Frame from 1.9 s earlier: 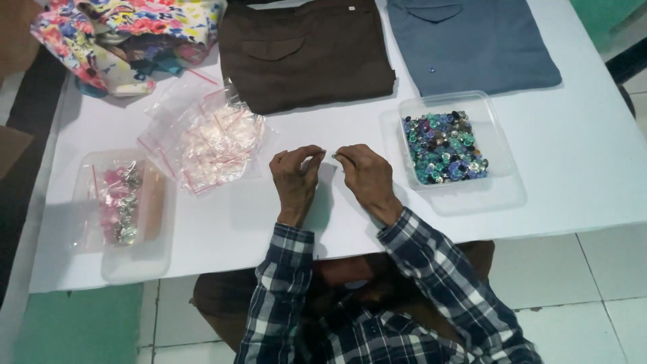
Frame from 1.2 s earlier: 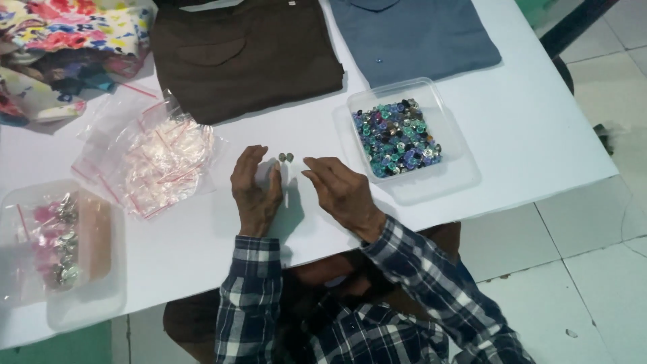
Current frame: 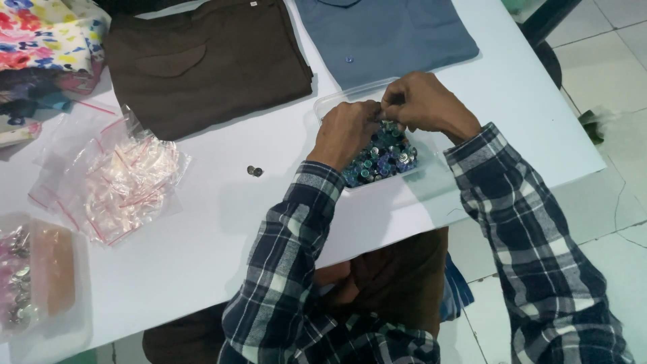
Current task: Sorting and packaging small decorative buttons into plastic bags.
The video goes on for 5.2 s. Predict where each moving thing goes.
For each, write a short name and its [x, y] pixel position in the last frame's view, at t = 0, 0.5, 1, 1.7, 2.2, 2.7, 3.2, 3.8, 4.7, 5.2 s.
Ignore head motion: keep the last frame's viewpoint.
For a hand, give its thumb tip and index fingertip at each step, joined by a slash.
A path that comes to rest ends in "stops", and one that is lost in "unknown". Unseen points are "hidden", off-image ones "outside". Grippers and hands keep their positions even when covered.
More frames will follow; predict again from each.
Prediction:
left hand: [370, 125]/[376, 111] [373, 117]/[375, 115] [357, 122]/[369, 114] [358, 107]/[367, 98] [361, 111]/[370, 103] [360, 113]/[367, 106] [363, 121]/[371, 116] [362, 121]/[367, 115] [382, 123]/[397, 113] [383, 123]/[397, 109]
right hand: [386, 115]/[384, 115] [379, 110]/[379, 127] [404, 125]/[375, 120] [400, 120]/[382, 113] [409, 108]/[389, 106] [407, 138]/[396, 130] [405, 141]/[397, 134] [398, 128]/[398, 128] [403, 120]/[396, 116] [401, 122]/[393, 120]

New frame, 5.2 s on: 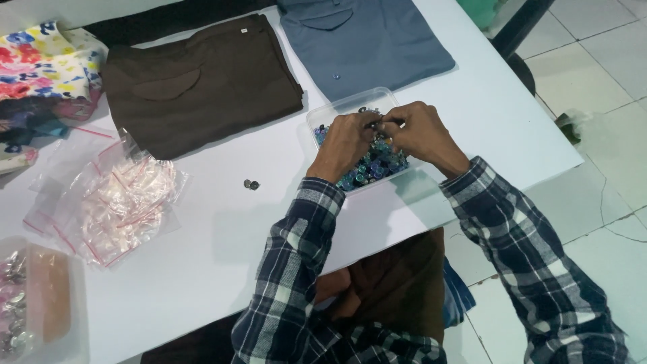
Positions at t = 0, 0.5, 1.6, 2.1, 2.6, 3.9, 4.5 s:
left hand: [371, 130]/[383, 117] [374, 131]/[389, 119] [356, 123]/[363, 112] [355, 126]/[357, 118] [353, 127]/[356, 119] [352, 124]/[354, 116] [354, 124]/[359, 113]
right hand: [387, 128]/[379, 127] [383, 121]/[380, 124] [395, 143]/[384, 145] [400, 134]/[390, 132] [377, 124]/[376, 121] [375, 132]/[365, 129] [376, 123]/[368, 114]

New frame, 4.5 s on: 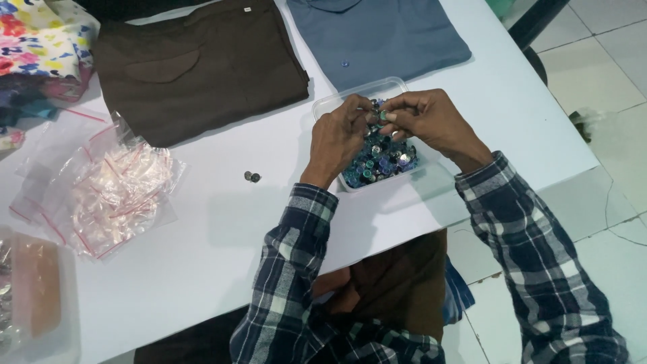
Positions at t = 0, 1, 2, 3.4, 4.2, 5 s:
olive-gray round button: hidden [254, 208] [242, 181] [247, 182] hidden [254, 185]
dark gray round button: [383, 115] [270, 204] [257, 183] [257, 179] hidden [264, 183]
left hand: [363, 118]/[370, 108] [250, 209]/[252, 208] [245, 190]/[239, 178] [250, 188]/[248, 180] [273, 181]/[267, 171] [374, 157]/[379, 153]
right hand: [388, 119]/[379, 109] [278, 204]/[271, 199] [261, 183]/[258, 170] [261, 182]/[256, 169] [326, 194]/[321, 186] [406, 133]/[390, 135]

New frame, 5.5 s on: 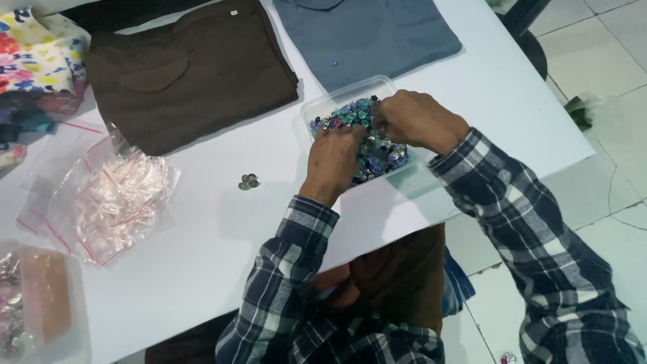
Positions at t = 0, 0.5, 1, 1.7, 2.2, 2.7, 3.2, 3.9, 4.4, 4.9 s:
left hand: [348, 151]/[363, 139] [345, 154]/[361, 138] [363, 138]/[365, 120] [353, 133]/[363, 123] [352, 129]/[359, 122] stops
right hand: [392, 129]/[383, 122] [377, 127]/[375, 129] [377, 128]/[364, 124] [393, 142]/[385, 139] [388, 134]/[383, 131] [374, 124]/[378, 127] [378, 130]/[379, 127] [367, 124]/[362, 124] [364, 131]/[357, 125] [362, 136]/[356, 123]

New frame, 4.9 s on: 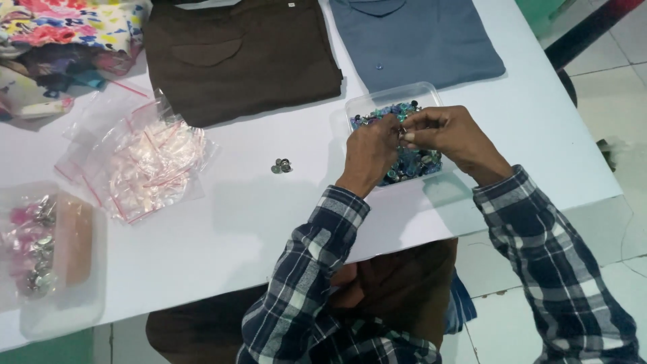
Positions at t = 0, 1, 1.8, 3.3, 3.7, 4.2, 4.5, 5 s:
shiny gray round button: hidden hidden [388, 147] [275, 175] stops
shiny gray round button: [402, 132] [409, 130] [395, 148] [286, 175] stops
left hand: [390, 137]/[397, 129] [398, 133]/[401, 119] [383, 148]/[387, 140] [274, 182]/[264, 169] [275, 181]/[259, 165] [394, 156]/[397, 156] [390, 159]/[398, 159] [390, 153]/[400, 148]
right hand: [404, 139]/[399, 126] [415, 134]/[407, 123] [398, 149]/[394, 137] [289, 180]/[287, 163] [292, 187]/[292, 168] [447, 148]/[424, 147] [432, 155]/[429, 154] [444, 151]/[435, 152]

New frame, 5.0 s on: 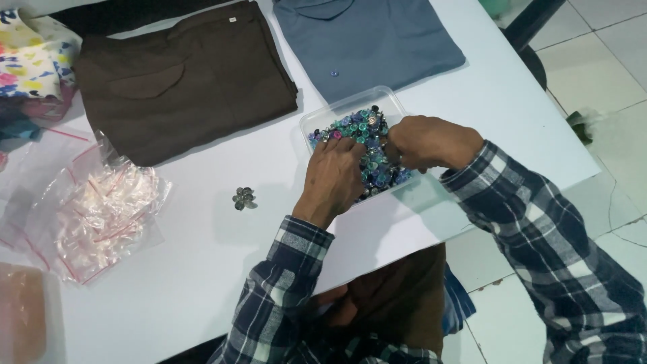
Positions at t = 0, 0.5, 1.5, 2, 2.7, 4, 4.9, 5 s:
dark metallic round button: hidden hidden hidden hidden hidden [264, 257] [231, 218] [229, 219]
dark metallic round button: hidden hidden hidden hidden [380, 138] [272, 258] [241, 216] [242, 216]
left hand: [352, 166]/[363, 159] [355, 171]/[368, 162] [351, 166]/[364, 158] [366, 155]/[374, 150] [360, 160]/[369, 155] [266, 263]/[266, 260] [232, 224]/[225, 214] [232, 224]/[224, 215]
right hand: [407, 157]/[399, 158] [404, 157]/[392, 154] [391, 149]/[390, 150] [397, 151]/[397, 157] [396, 144]/[396, 144] [278, 258]/[271, 251] [249, 219]/[246, 204] [249, 221]/[248, 205]

